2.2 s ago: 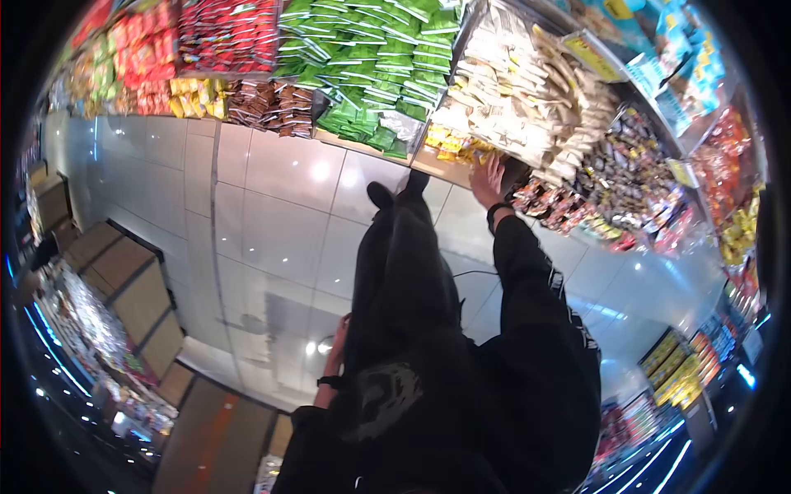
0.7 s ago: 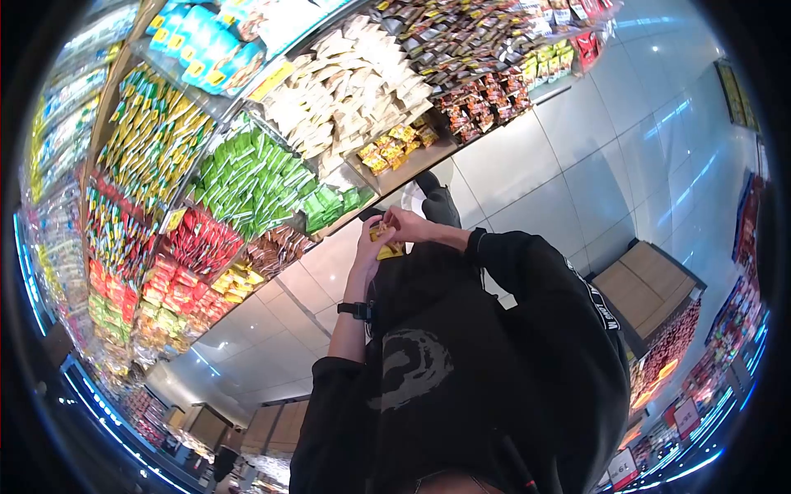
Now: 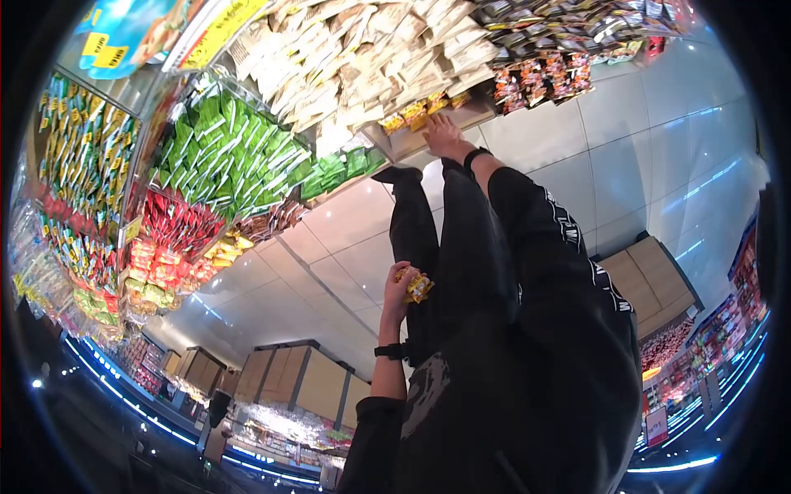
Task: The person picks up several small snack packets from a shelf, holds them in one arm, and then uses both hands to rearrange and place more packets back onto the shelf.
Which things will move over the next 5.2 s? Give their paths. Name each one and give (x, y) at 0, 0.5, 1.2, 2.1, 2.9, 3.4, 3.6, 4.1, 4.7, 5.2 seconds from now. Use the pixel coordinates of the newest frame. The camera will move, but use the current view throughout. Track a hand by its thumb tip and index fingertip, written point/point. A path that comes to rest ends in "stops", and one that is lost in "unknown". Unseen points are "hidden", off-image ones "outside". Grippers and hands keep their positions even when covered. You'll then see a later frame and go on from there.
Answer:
small bunch of yellow snack packets: (417, 287) (416, 281) (418, 274) (423, 269) (425, 268) (424, 257) (423, 255) (423, 254) (422, 233) (428, 174)
left hand: (415, 271)/(409, 263) (416, 266)/(409, 257) (417, 258)/(410, 251) (422, 255)/(416, 247) (427, 253)/(419, 244) (431, 243)/(423, 234) (427, 242)/(421, 232) (427, 238)/(421, 230) (428, 218)/(421, 209) (433, 162)/(426, 150)
right hand: (425, 136)/(427, 120) (433, 128)/(433, 109) (434, 103)/(438, 91) (437, 95)/(440, 94) (429, 91)/(436, 92) (439, 93)/(438, 94) (443, 90)/(444, 85) (451, 90)/(456, 88) (440, 88)/(445, 87) (454, 140)/(455, 142)

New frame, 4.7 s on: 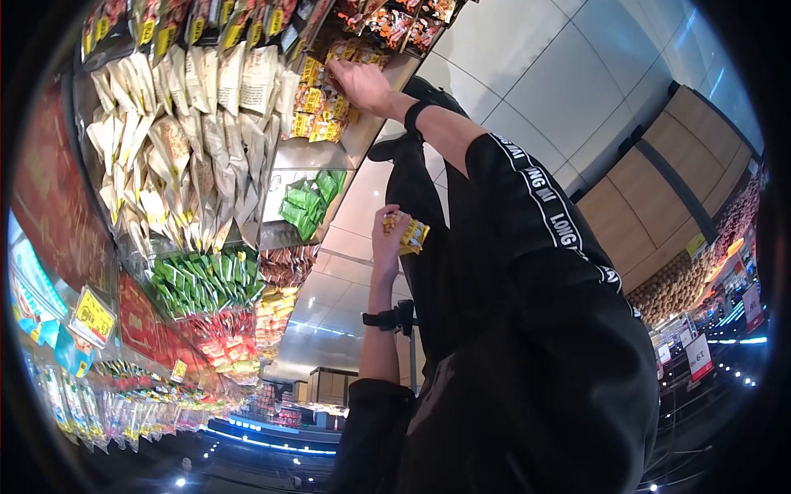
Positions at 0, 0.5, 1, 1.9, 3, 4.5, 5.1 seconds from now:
small bunch of yellow snack packets: (410, 235) (382, 172) (376, 182) (363, 118) (366, 122) (340, 117) (341, 99)
left hand: (408, 217)/(398, 208) (377, 158)/(365, 148) (367, 165)/(360, 156) (349, 93)/(349, 98) (354, 101)/(354, 98) (320, 99)/(321, 100) (328, 82)/(322, 85)
right hand: (333, 77)/(339, 71) (388, 118)/(393, 117) (355, 82)/(372, 78) (351, 79)/(350, 70) (365, 91)/(360, 78) (342, 120)/(345, 111) (358, 99)/(366, 85)

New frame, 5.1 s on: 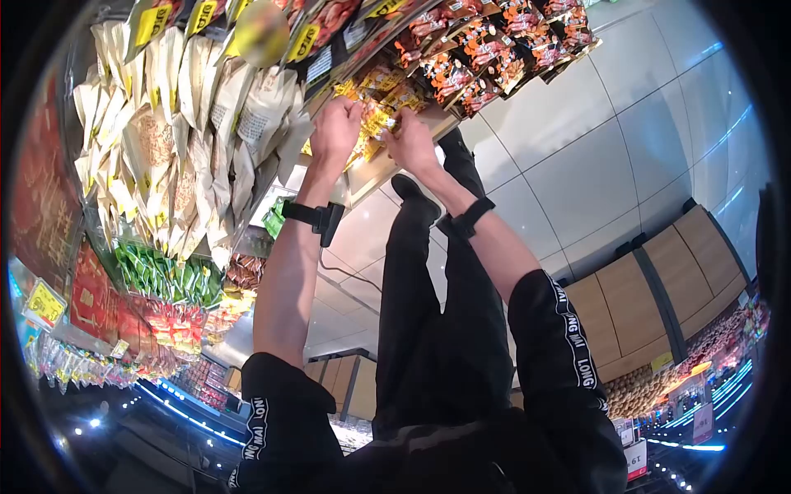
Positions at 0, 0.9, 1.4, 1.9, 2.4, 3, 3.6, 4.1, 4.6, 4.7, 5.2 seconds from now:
small bunch of yellow snack packets: (366, 127) hidden hidden hidden hidden (359, 177) (349, 173) (349, 165) (360, 137) stops
left hand: (359, 105)/(351, 105) (361, 84)/(356, 82) (345, 87)/(335, 80) (334, 89)/(331, 78) (328, 91)/(328, 80) (373, 152)/(374, 147) (342, 174)/(339, 171) (342, 167)/(339, 166) (351, 133)/(345, 132) (347, 133)/(341, 132) (347, 137)/(337, 139)
right hand: (383, 133)/(397, 121) (369, 110)/(386, 110) (371, 108)/(387, 110) (372, 110)/(388, 106) (372, 110)/(389, 107) (383, 162)/(394, 148) (390, 179)/(387, 170) (388, 180)/(386, 173) (396, 169)/(392, 160) (397, 165)/(393, 157) (395, 163)/(393, 154)

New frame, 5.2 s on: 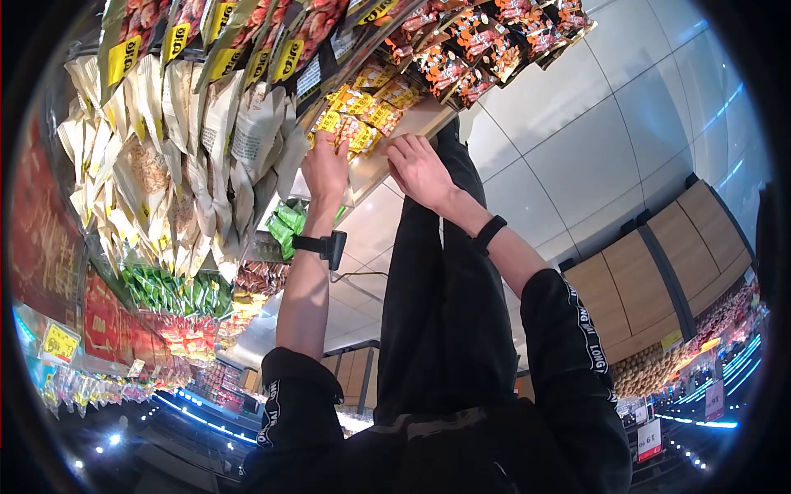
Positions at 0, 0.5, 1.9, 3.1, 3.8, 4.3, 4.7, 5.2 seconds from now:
small yellow snack packet: hidden hidden hidden hidden hidden (370, 128) (372, 148) (336, 103)
left hand: (344, 141)/(335, 144) (366, 87)/(353, 78) (344, 66)/(339, 61) (376, 81)/(366, 73) (367, 74)/(359, 65) (366, 95)/(362, 88) (363, 141)/(360, 131) (319, 98)/(313, 95)
right hand: (395, 165)/(392, 156) (393, 127)/(389, 101) (397, 113)/(380, 84) (401, 118)/(383, 94) (403, 110)/(387, 86) (381, 148)/(391, 135) (372, 167)/(377, 149) (345, 118)/(347, 127)

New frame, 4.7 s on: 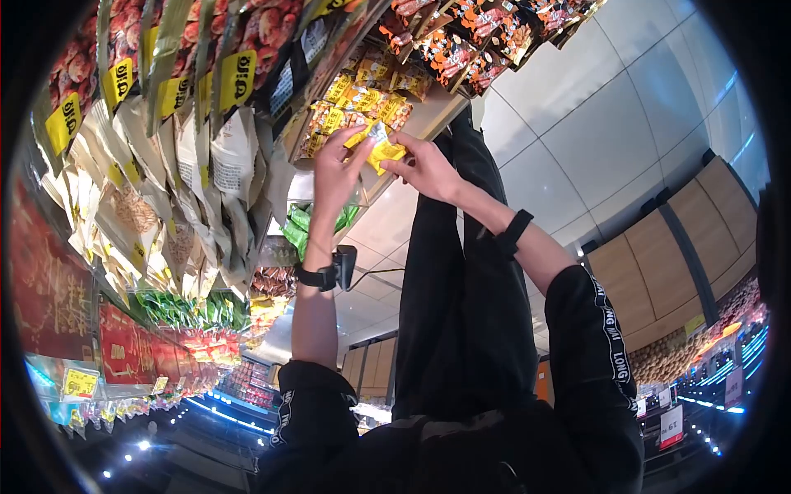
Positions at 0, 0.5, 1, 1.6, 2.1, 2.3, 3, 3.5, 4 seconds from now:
small yellow snack packet: (381, 146) (337, 101) (329, 118) (340, 115) (326, 120) (325, 116) (330, 116) hidden hidden
left hand: (370, 139)/(366, 128) (318, 98)/(311, 95) (332, 122)/(307, 99) (339, 127)/(330, 112) (316, 106)/(295, 100) (317, 96)/(298, 92) (308, 88)/(302, 93) (338, 80)/(335, 63) (335, 86)/(334, 68)
right hand: (382, 166)/(386, 146) (348, 116)/(351, 125) (363, 133)/(358, 118) (355, 123)/(352, 102) (354, 123)/(350, 102) (354, 123)/(348, 100) (351, 127)/(345, 88) (352, 132)/(344, 95) (354, 133)/(345, 92)

